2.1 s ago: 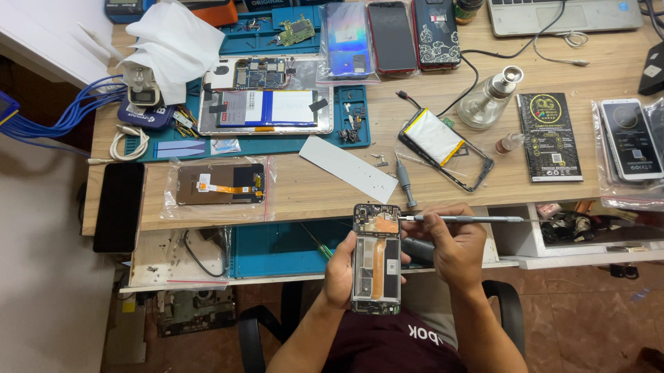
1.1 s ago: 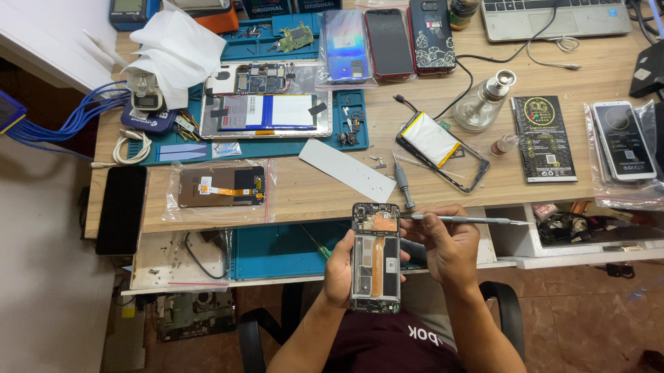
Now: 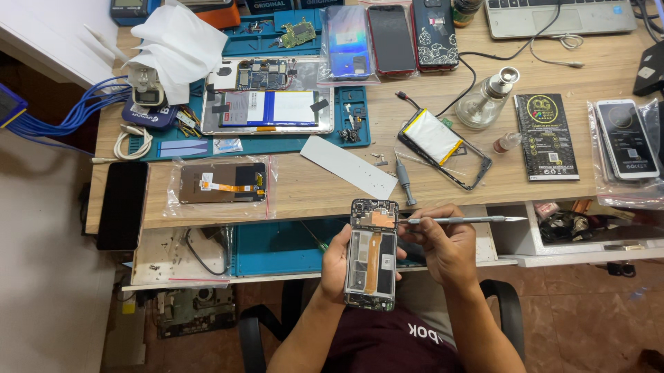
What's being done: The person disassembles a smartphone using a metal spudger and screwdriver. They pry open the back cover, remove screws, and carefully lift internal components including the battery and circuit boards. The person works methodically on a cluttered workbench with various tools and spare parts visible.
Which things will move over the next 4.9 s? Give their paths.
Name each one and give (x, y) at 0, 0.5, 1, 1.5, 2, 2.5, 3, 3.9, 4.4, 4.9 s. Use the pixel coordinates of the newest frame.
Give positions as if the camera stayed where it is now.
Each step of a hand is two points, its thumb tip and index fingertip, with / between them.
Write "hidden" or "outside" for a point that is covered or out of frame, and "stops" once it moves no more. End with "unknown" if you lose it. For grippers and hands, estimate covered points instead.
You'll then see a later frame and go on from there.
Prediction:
opened smartphone with orange flex cable: (372, 254) (370, 255) (344, 251) (317, 224) (343, 197) (350, 191) stops
long metal spudger with blade tip: (463, 220) (461, 222) (474, 191) (344, 180) (310, 164) stops
small grey screwdriver: (404, 179) (404, 179) (404, 179) (404, 179) (404, 175) (442, 153) (425, 150) stops
left hand: (353, 231)/(386, 230) (351, 228)/(384, 230) (317, 229)/(360, 218) (288, 214)/(322, 193) (325, 179)/(360, 171) (339, 160)/(376, 169) (341, 167)/(374, 172) stops
right hand: (427, 225)/(427, 222) (424, 228)/(425, 226) (432, 206)/(433, 210) (359, 195)/(359, 184) (402, 194)/(410, 177) (439, 172)/(436, 151) (420, 169)/(419, 159) (412, 165)/(413, 155) stops

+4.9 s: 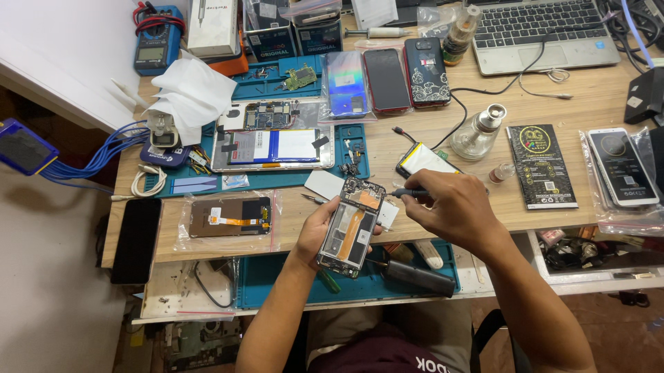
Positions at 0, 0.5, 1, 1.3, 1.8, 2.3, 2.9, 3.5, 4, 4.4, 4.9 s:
small grey screwdriver: (412, 193) (410, 193) (400, 195) (396, 196) (390, 198) (390, 194) (389, 198) (395, 191) (395, 189) (394, 200) (401, 201)
right hand: (408, 201)/(409, 190) (407, 203)/(404, 193) (400, 198)/(392, 196) (396, 195)/(396, 187) (396, 201)/(392, 189) (394, 194)/(399, 184) (390, 198)/(395, 184) (393, 194)/(396, 179) (393, 195)/(397, 174) (399, 208)/(390, 177) (400, 209)/(397, 175)

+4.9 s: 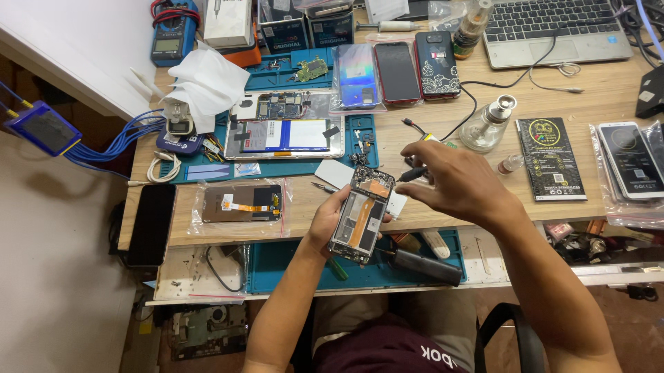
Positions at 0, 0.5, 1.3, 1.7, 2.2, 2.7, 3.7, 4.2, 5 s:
opened smartphone with orange flex cable: (361, 214) (362, 213) (363, 213) (362, 214) (362, 214) (362, 215) (365, 217) (365, 217) (325, 205)
long metal spudger with blade tip: (324, 189) (324, 189) (324, 189) (324, 189) (324, 189) (324, 189) (324, 189) (324, 189) (373, 208)
small grey screwdriver: (414, 174) (421, 175) (497, 173) (491, 169) (472, 172) (493, 164) (411, 195) (421, 186) (405, 184)
left hand: (352, 192)/(382, 199) (353, 193)/(382, 198) (350, 190)/(388, 203) (351, 195)/(380, 204) (351, 195)/(382, 203) (351, 195)/(382, 200) (353, 199)/(384, 202) (357, 201)/(386, 204) (300, 193)/(333, 185)
right hand: (409, 193)/(407, 161) (421, 190)/(415, 173) (493, 187)/(494, 172) (494, 192)/(492, 191) (481, 187)/(474, 185) (494, 173)/(482, 150) (397, 200)/(394, 188) (406, 192)/(406, 179) (400, 188)/(410, 188)

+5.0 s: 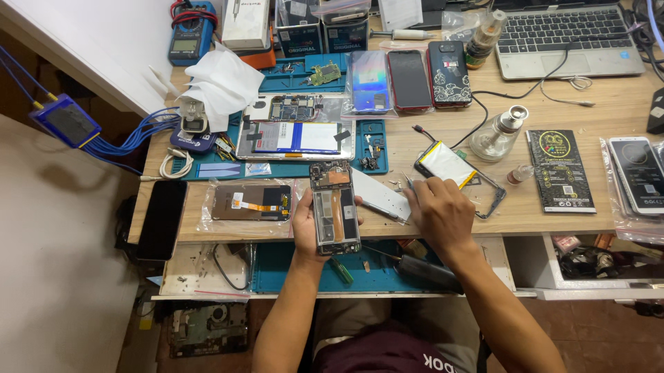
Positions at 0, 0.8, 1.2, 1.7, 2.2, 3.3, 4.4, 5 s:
opened smartphone with orange flex cable: (335, 207) (365, 234) (390, 261) (391, 262) (393, 263) (393, 265) (390, 267) (383, 265)
long metal spudger with blade tip: (382, 212) (475, 214) (482, 216) (475, 226) (481, 223) (476, 213) (499, 211) (469, 219)
left hand: (311, 194)/(344, 189) (350, 217)/(381, 220) (377, 236)/(413, 246) (379, 237)/(416, 248) (380, 238)/(414, 249) (382, 240)/(415, 248) (380, 241)/(412, 249) (365, 247)/(379, 226)
right hand: (410, 194)/(420, 194) (437, 218)/(445, 216) (441, 221)/(441, 213) (429, 227)/(432, 217) (439, 224)/(439, 220) (448, 221)/(443, 220) (465, 211)/(464, 212) (434, 224)/(436, 221)

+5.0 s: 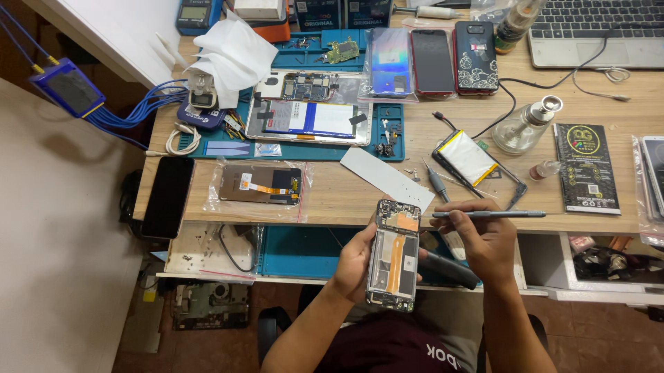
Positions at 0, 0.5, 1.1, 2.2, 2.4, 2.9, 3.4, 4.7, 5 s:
opened smartphone with orange flex cable: (394, 256) (394, 257) (403, 270) (414, 276) (406, 268) (400, 264) stops
long metal spudger with blade tip: (493, 214) (511, 231) (517, 247) (512, 265) (509, 267) (504, 270) (491, 272) (493, 264) (491, 256)
left hand: (377, 236)/(392, 215) (370, 235)/(384, 201) (379, 248)/(398, 210) (388, 259)/(403, 221) (382, 248)/(392, 213) (376, 244)/(387, 211) (377, 244)/(388, 212) (380, 239)/(398, 213) (380, 239)/(418, 226)
right hand: (454, 217)/(457, 214) (472, 228)/(473, 226) (483, 244)/(485, 240) (478, 261)/(482, 255) (464, 261)/(469, 255) (460, 262)/(469, 259) (455, 259)/(464, 257) (460, 257)/(464, 255) (464, 255)/(463, 252)

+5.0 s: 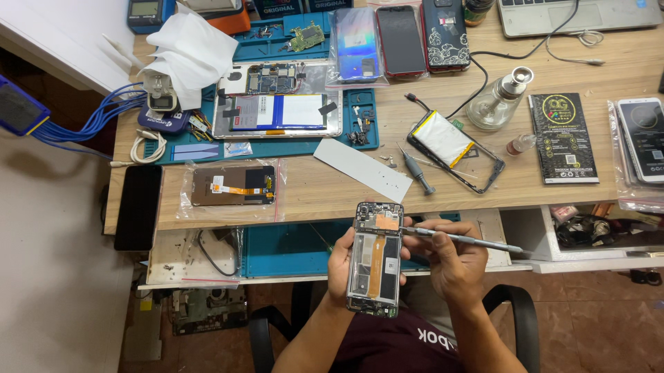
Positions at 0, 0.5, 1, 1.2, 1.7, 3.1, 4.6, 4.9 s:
long metal spudger with blade tip: (467, 240) (464, 234) (461, 233) (466, 237) (467, 242) (434, 224) (446, 275) (444, 278)
left hand: (355, 232)/(393, 215) (356, 232)/(400, 226) (361, 235)/(404, 239) (355, 235)/(399, 227) (356, 232)/(395, 220) (356, 242)/(368, 207) (350, 243)/(362, 209) (351, 242)/(363, 208)
right hand: (440, 241)/(439, 238) (441, 237)/(437, 236) (439, 238)/(433, 235) (446, 238)/(441, 236) (441, 240)/(441, 237) (413, 232)/(411, 243) (414, 252)/(418, 241) (410, 254)/(418, 246)

